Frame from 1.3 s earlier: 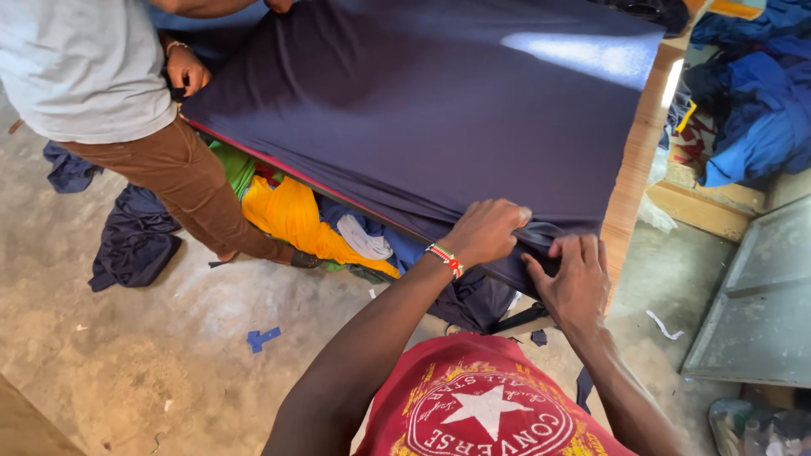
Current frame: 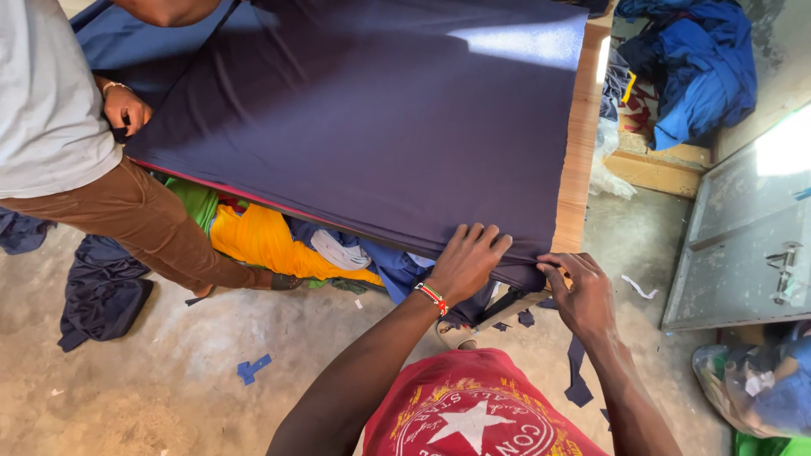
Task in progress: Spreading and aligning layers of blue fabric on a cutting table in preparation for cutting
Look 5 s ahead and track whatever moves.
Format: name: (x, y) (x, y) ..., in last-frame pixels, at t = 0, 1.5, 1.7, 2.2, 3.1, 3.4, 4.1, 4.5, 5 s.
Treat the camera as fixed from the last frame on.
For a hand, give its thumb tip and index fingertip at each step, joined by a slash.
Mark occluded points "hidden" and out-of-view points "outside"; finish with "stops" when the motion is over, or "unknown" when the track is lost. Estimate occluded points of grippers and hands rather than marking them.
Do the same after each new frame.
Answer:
large rectangular navy fabric sheet: (380, 120) (376, 118) (373, 121) (383, 126) (412, 112) (382, 112) (370, 110) (361, 97) (329, 89)
left hand: (488, 261)/(505, 240) (520, 284)/(511, 267) (520, 276)/(517, 271) (541, 295)/(538, 293) (415, 224)/(395, 203) (379, 218)/(362, 198) (272, 197)/(296, 179) (275, 187)/(293, 175) (278, 165)/(285, 170)
right hand: (541, 267)/(539, 260) (538, 263)/(548, 282) (541, 267)/(550, 286) (561, 267)/(566, 273) (424, 258)/(430, 214) (411, 262)/(412, 214) (399, 243)/(408, 213) (395, 238)/(406, 212) (316, 211)/(334, 197)

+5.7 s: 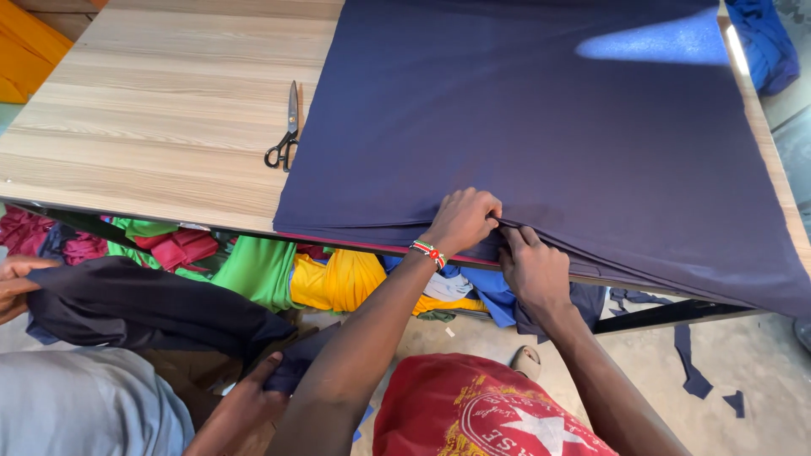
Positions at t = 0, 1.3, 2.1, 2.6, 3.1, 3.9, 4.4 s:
left hand: (499, 223)/(498, 221) (490, 226)/(488, 225) (491, 225)/(489, 228) (492, 231)/(491, 229) (494, 235)/(492, 231) (494, 244)/(491, 248) (503, 265)/(509, 233)
right hand: (506, 257)/(508, 236) (509, 246)/(512, 240) (502, 261)/(508, 253) (508, 259)/(512, 252) (507, 259)/(515, 249) (533, 249)/(537, 246) (534, 246)/(550, 231)

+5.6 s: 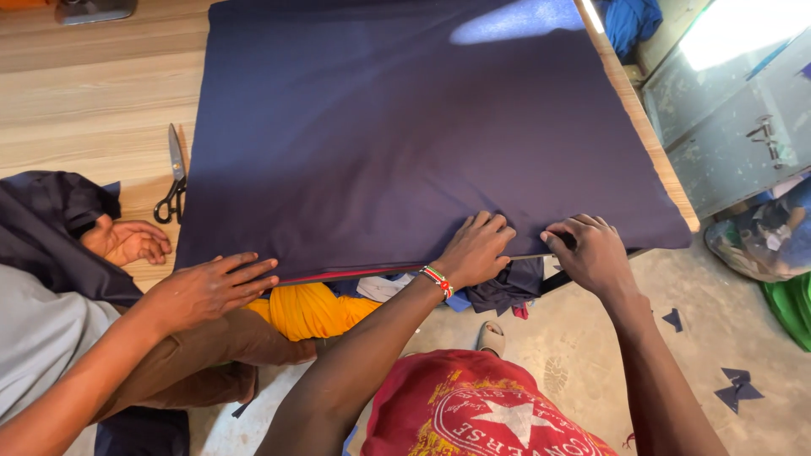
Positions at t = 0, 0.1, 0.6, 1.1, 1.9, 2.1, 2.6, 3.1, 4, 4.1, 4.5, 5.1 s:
large rectangular navy fabric sheet: (418, 139) (419, 138) (420, 137) (412, 142) (518, 126) (536, 121) (546, 118) (557, 119) (509, 139) (507, 137) (514, 134) (520, 134)
left hand: (507, 260)/(507, 240) (509, 256)/(507, 239) (504, 247)/(501, 240) (511, 245)/(505, 244) (690, 202)/(678, 210) (691, 211)/(669, 214) (658, 196)/(646, 199) (661, 183)/(651, 185) (703, 167)/(694, 164) (704, 167)/(696, 166) (708, 165)/(700, 176) (693, 177)/(684, 183)
right hand: (548, 241)/(548, 235) (555, 242)/(555, 236) (542, 256)/(539, 250) (657, 221)/(668, 214) (687, 227)/(692, 223) (687, 228)/(695, 222) (701, 223)/(692, 199) (693, 222)/(677, 204) (580, 272)/(575, 252) (576, 274)/(571, 254) (563, 266)/(559, 250) (687, 224)/(689, 227)

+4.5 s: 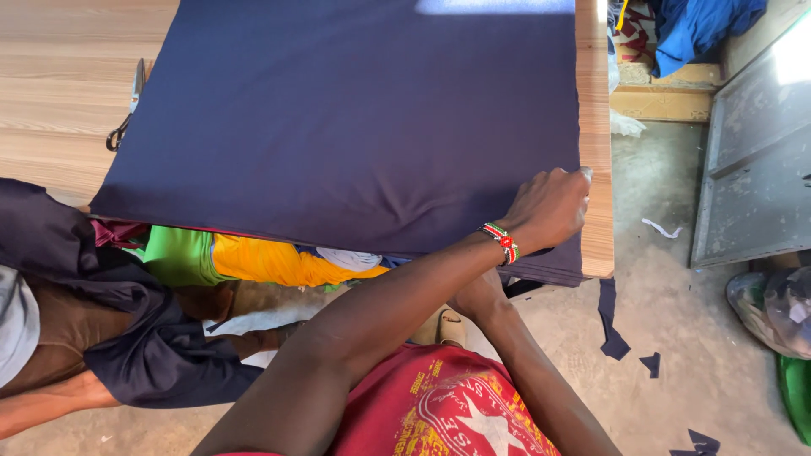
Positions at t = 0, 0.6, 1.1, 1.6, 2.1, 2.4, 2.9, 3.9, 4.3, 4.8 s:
large rectangular navy fabric sheet: (359, 120) (352, 120) (348, 120) (348, 120) (348, 117) (352, 122) (349, 125) (394, 127) (373, 110) (373, 110)
long loose navy fabric piece: (139, 323) (139, 323) (139, 323) (139, 323) (139, 323) (139, 323) (139, 323) (139, 323) outside (170, 382)
left hand: (577, 198)/(573, 209) (575, 209)/(569, 214) (563, 195)/(559, 201) (557, 178)/(549, 184) (566, 190)/(558, 194) (572, 199)/(566, 203) (580, 217)/(573, 219) (316, 274)/(319, 277) outside outside
right hand: (428, 273)/(433, 255) (544, 260)/(546, 264) (567, 268)/(579, 261) (497, 280)/(516, 262) (489, 277)/(502, 268) (512, 273)/(513, 274) (547, 296)/(543, 291) (516, 242)/(520, 241) (154, 255)/(153, 220) (207, 335)/(229, 319)

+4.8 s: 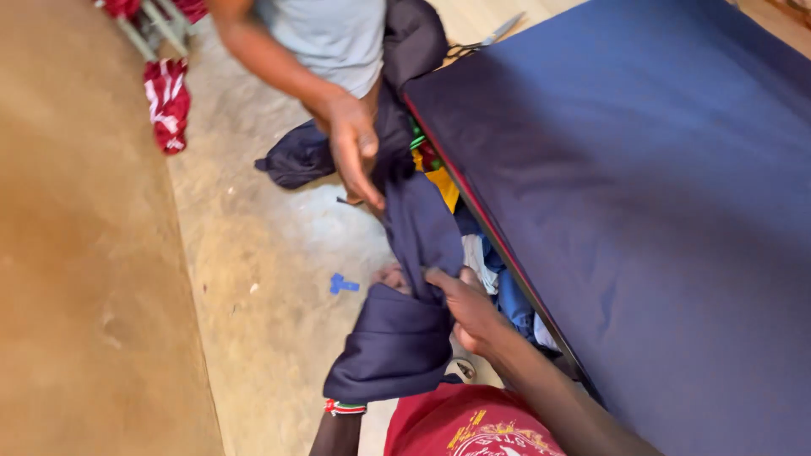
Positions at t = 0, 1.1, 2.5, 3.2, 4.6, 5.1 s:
long loose navy fabric piece: (405, 298) (467, 376) outside outside outside outside
left hand: (182, 233)/(220, 197) outside outside outside outside outside
right hand: (421, 270)/(430, 267) outside outside outside outside outside

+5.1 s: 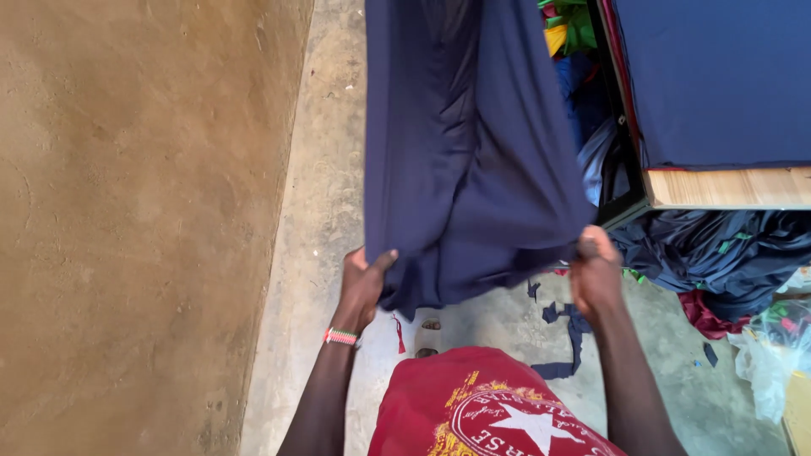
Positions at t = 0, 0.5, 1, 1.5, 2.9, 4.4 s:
long loose navy fabric piece: (466, 158) (473, 166) (476, 143) (494, 160) (488, 149) (476, 146)
left hand: (401, 245)/(400, 248) (447, 238)/(437, 230) (503, 191)/(501, 198) (495, 183)/(493, 189) (511, 250)/(505, 245) (504, 250)/(501, 248)
right hand: (583, 237)/(574, 239) (557, 213)/(555, 206) (522, 248)/(510, 235) (577, 242)/(568, 236) (518, 265)/(526, 258) (501, 275)/(495, 271)

